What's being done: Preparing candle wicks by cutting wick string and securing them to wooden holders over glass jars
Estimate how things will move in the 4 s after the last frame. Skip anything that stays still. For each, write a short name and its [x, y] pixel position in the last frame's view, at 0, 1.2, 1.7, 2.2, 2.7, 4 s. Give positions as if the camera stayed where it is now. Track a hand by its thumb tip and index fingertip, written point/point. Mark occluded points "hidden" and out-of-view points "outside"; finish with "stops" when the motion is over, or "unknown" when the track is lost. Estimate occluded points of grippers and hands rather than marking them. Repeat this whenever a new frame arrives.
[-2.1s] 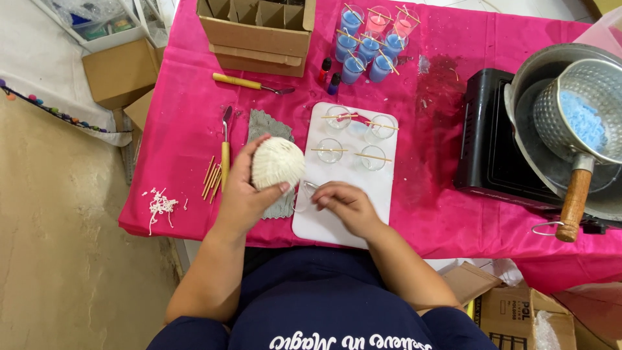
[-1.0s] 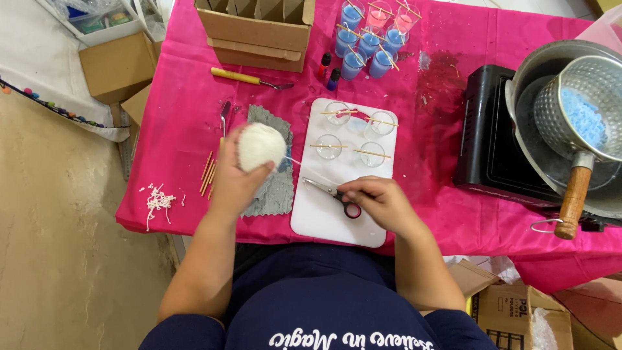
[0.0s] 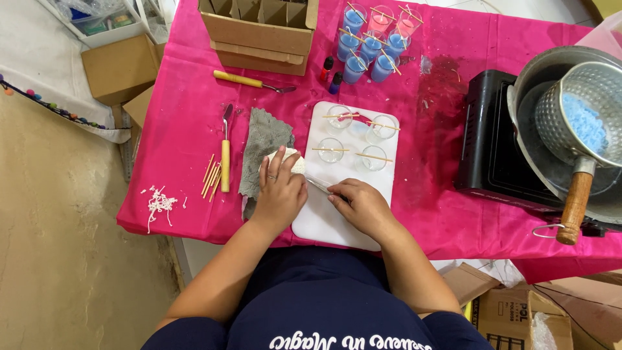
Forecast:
thin wooden wick holder stick: [373, 157] [373, 157] [373, 157] [373, 157] [373, 157] [343, 191]
left hand: [305, 183]/[299, 183] [333, 190]/[334, 187] [326, 185]/[326, 186] [342, 192]/[342, 175] [360, 199]/[360, 193] [343, 188]/[343, 187]
right hand: [331, 197]/[329, 190] [361, 192]/[355, 186] [390, 188]/[390, 185] [372, 194]/[371, 191] [364, 196]/[364, 196] [351, 207]/[351, 181]

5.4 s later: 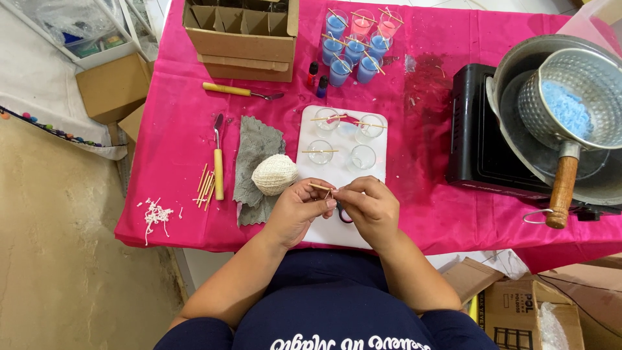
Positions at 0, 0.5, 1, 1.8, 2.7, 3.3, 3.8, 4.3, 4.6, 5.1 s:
thin wooden wick holder stick: [326, 189] [332, 180] [328, 193] [327, 192] [320, 179] [320, 177] [318, 181] [313, 188] [310, 201] [321, 181]
left hand: [336, 202]/[334, 187] [334, 197]/[333, 191] [322, 186]/[323, 183] [312, 176]/[313, 175] [323, 181]/[323, 179] [322, 182]/[325, 177] [317, 183]/[319, 180] [312, 185]/[314, 182] [320, 193]/[320, 190] [325, 189]/[324, 185]
right hand: [340, 192]/[336, 195] [347, 185]/[338, 187] [338, 188]/[333, 193] [331, 201]/[329, 183] [323, 187]/[324, 177] [323, 185]/[325, 176] [326, 179]/[323, 177] [326, 185]/[321, 189] [326, 192]/[320, 197] [334, 178]/[328, 181]

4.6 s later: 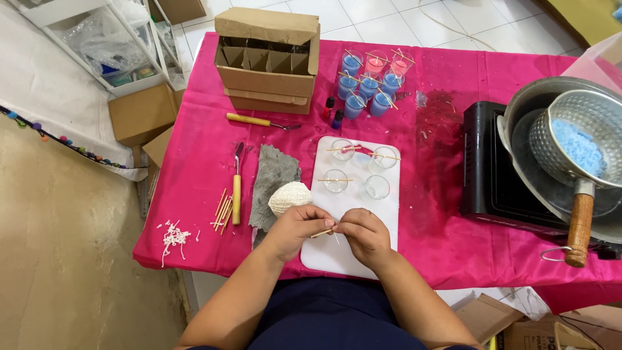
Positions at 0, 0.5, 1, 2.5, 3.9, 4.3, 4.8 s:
thin wooden wick holder stick: [326, 231] [337, 212] [336, 219] [340, 217] [331, 225] [325, 232] [327, 238]
left hand: [335, 223]/[335, 220] [339, 220]/[339, 216] [332, 217]/[333, 215] [348, 226]/[346, 221] [325, 219]/[320, 219] [335, 238]/[325, 232] [329, 236]/[324, 231]
right hand: [341, 223]/[335, 228] [349, 210]/[344, 213] [343, 213]/[340, 215] [353, 218]/[348, 223] [331, 230]/[329, 229] stops

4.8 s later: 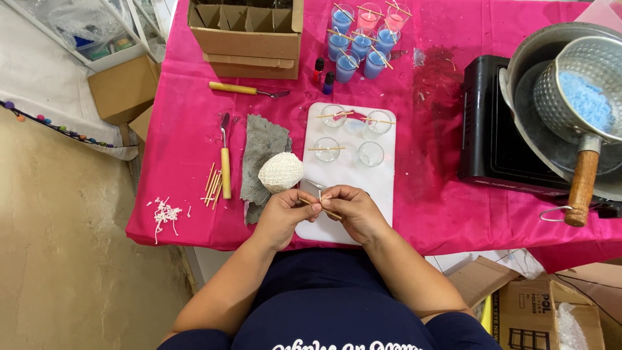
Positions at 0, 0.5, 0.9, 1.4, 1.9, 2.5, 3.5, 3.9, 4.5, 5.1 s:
thin wooden wick holder stick: [320, 208] [323, 204] [323, 211] [319, 216] [318, 213] [319, 211] [324, 217] [326, 219] [328, 208] [330, 215]
left hand: [322, 206]/[317, 202] [318, 202]/[318, 200] [317, 205]/[317, 205] [317, 215]/[317, 215] [317, 210]/[317, 200] [315, 206]/[316, 201] [318, 212]/[318, 216] [321, 214]/[321, 214] [321, 213]/[323, 201] [321, 210]/[322, 207]
right hand: [322, 203]/[324, 201] [322, 196]/[327, 191] [321, 205]/[323, 201] [318, 210]/[320, 206] [319, 203]/[320, 201] [318, 203]/[322, 196] [325, 216]/[345, 186] [326, 216]/[345, 187] [328, 210]/[353, 193] [327, 214]/[355, 204]

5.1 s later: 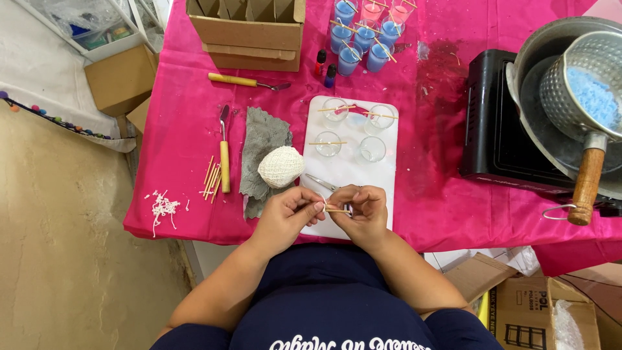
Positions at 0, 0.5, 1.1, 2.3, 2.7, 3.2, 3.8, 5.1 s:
thin wooden wick holder stick: [331, 210] [331, 203] [329, 202] [326, 186] [324, 188] [319, 203] [321, 195] [320, 206]
left hand: [322, 205]/[323, 202] [315, 199]/[318, 203] [309, 200]/[312, 206] [309, 187]/[310, 191] [316, 194]/[325, 186] [314, 201]/[313, 201] [316, 198]/[310, 198] [323, 204]/[329, 194]
right hand: [328, 208]/[357, 199] [332, 200]/[364, 191] [326, 205]/[351, 193] [319, 196]/[320, 196] [322, 198]/[322, 200] [320, 207]/[322, 212] [321, 202]/[320, 205] [327, 203]/[328, 205]

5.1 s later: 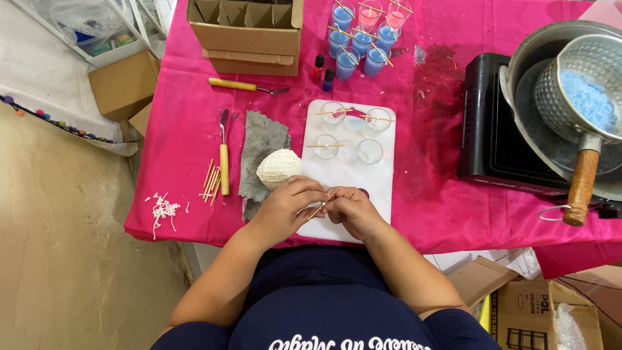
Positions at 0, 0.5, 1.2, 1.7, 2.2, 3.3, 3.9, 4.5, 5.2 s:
thin wooden wick holder stick: [319, 209] [315, 209] [317, 198] [317, 193] [317, 193] [381, 157] [388, 154] [370, 173] [357, 191]
small clear glass jar: [369, 152] [369, 152] [369, 152] [369, 152] [369, 152] [369, 152] [377, 156] [353, 175] [341, 190]
left hand: [322, 206]/[327, 197] [319, 208]/[318, 207] [315, 193]/[313, 186] [314, 189]/[313, 189] [313, 188]/[315, 189] [361, 170]/[367, 158] [376, 165]/[386, 155] [356, 192]/[364, 167] [350, 209]/[359, 190]
right hand: [326, 206]/[327, 208] [319, 210]/[319, 213] [318, 206]/[315, 188] [320, 194]/[319, 190] [321, 194]/[321, 193] [382, 161]/[384, 161] [385, 160]/[387, 161] [372, 178]/[376, 176] [362, 196]/[366, 194]

